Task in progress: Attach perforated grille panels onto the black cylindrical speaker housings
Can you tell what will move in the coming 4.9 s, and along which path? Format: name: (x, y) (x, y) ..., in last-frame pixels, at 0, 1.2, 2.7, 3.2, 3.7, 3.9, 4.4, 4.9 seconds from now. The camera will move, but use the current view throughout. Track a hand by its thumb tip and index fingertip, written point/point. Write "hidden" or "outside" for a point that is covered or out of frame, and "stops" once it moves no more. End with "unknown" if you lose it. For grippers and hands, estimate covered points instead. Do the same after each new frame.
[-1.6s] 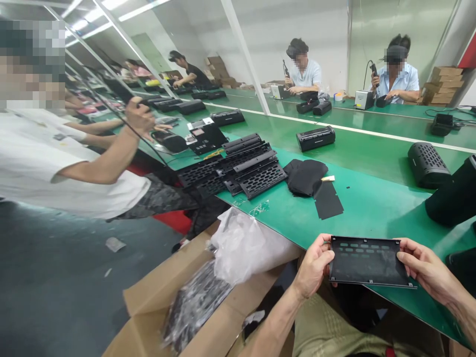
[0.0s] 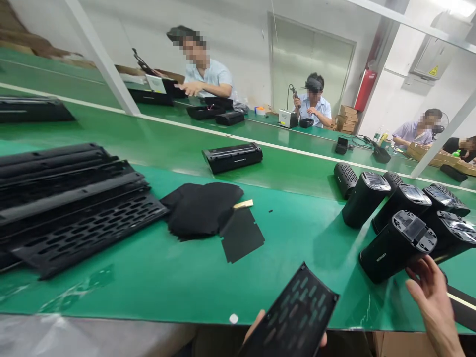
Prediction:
black perforated grille panel: (297, 315) (263, 299) (315, 316) (326, 307) (337, 299) (338, 286) (356, 291) (286, 256)
black cylindrical speaker housing: (394, 248) (300, 278) (324, 240) (304, 280) (325, 270) (330, 266) (345, 279) (287, 257)
left hand: (267, 308)/(309, 288) outside/(299, 282) (263, 292)/(285, 241) (260, 320)/(253, 255) (286, 300)/(273, 250) (295, 279)/(286, 239) (303, 273)/(290, 239) (249, 237)/(248, 213)
right hand: (408, 276)/(421, 260) (298, 297)/(299, 236) (313, 277)/(318, 221) (340, 285)/(338, 227) (353, 281)/(349, 240) (355, 262)/(351, 239) (365, 260)/(351, 246) (317, 246)/(311, 246)

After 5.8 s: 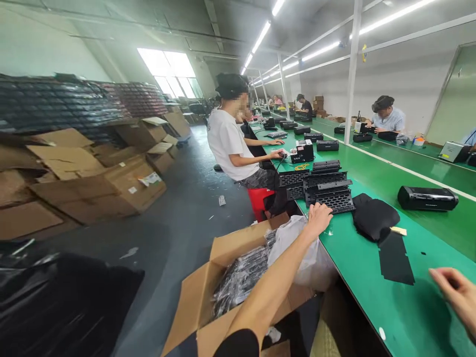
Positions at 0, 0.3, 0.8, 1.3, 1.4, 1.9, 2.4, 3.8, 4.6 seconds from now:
black perforated grille panel: (330, 201) (333, 198) (344, 196) outside outside outside outside outside outside
black mesh sheet: (395, 258) (395, 249) (456, 280) outside outside outside outside outside outside
left hand: (333, 214)/(334, 214) (332, 214)/(336, 211) (339, 192)/(337, 197) outside outside/(447, 354) (436, 324)/(432, 303) (424, 332)/(419, 306) (449, 355)/(432, 338) (444, 354)/(432, 341)
right hand: (433, 273)/(437, 281) (399, 264)/(398, 273) outside/(472, 289) unknown

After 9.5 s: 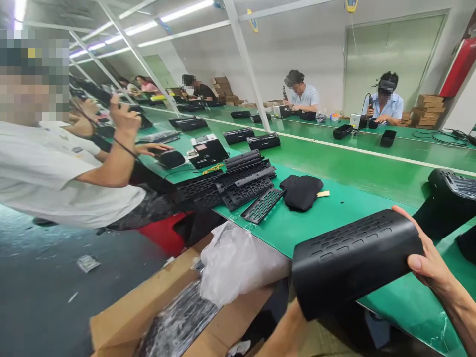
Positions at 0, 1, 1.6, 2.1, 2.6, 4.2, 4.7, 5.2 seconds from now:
black perforated grille panel: (356, 236) (377, 274) (368, 183) (394, 168) stops
black cylindrical speaker housing: (356, 263) (377, 253) (367, 188) (391, 174) stops
black perforated grille panel: (263, 204) (263, 204) (263, 204) (260, 202) (365, 274) (406, 260) (379, 275) (367, 276)
black mesh sheet: hidden hidden hidden hidden hidden hidden (376, 284) (366, 281)
left hand: (321, 258)/(334, 231) (341, 268)/(334, 219) (292, 216)/(295, 218) (263, 223)/(269, 222) (343, 281)/(343, 276) unknown
right hand: (411, 260)/(393, 210) (405, 262)/(403, 232) (383, 207)/(374, 202) (373, 181)/(376, 188) (326, 208)/(333, 213) (376, 257)/(371, 230) (394, 270)/(400, 276) (392, 266)/(391, 265)

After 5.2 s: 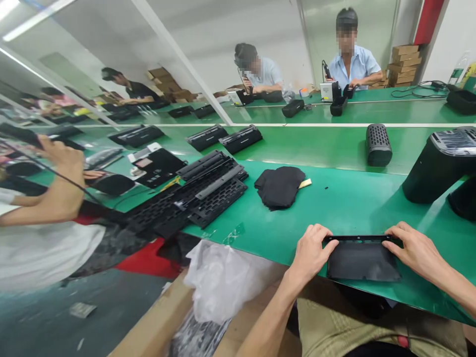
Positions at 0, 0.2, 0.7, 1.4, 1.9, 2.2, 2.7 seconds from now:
left hand: (334, 241)/(333, 241) (335, 239)/(334, 244) (341, 244)/(336, 243) (343, 242)/(338, 243) (339, 248)/(337, 239) (337, 261)/(335, 240) (335, 260)/(333, 239)
right hand: (385, 241)/(385, 239) (387, 238)/(389, 243) (386, 236)/(388, 242) (388, 236)/(388, 241) (392, 238)/(390, 236) (395, 240)/(393, 239) (388, 249)/(389, 251)

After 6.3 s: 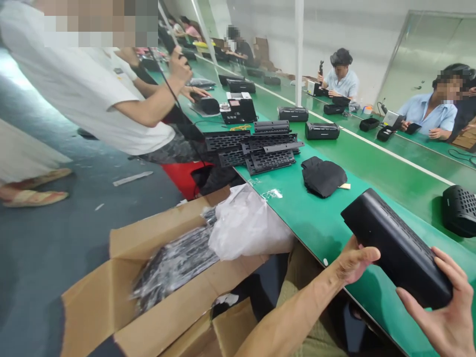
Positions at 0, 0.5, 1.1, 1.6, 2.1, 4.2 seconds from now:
black perforated grille panel: (408, 230) (423, 246) (406, 267) (395, 281) (394, 275) hidden
black cylindrical speaker housing: (396, 249) (422, 271) (406, 248) (406, 259) (402, 264) hidden
left hand: (378, 257)/(382, 223) (368, 256)/(377, 201) (367, 255)/(365, 208) (361, 253)/(358, 209) (366, 231)/(361, 215) unknown

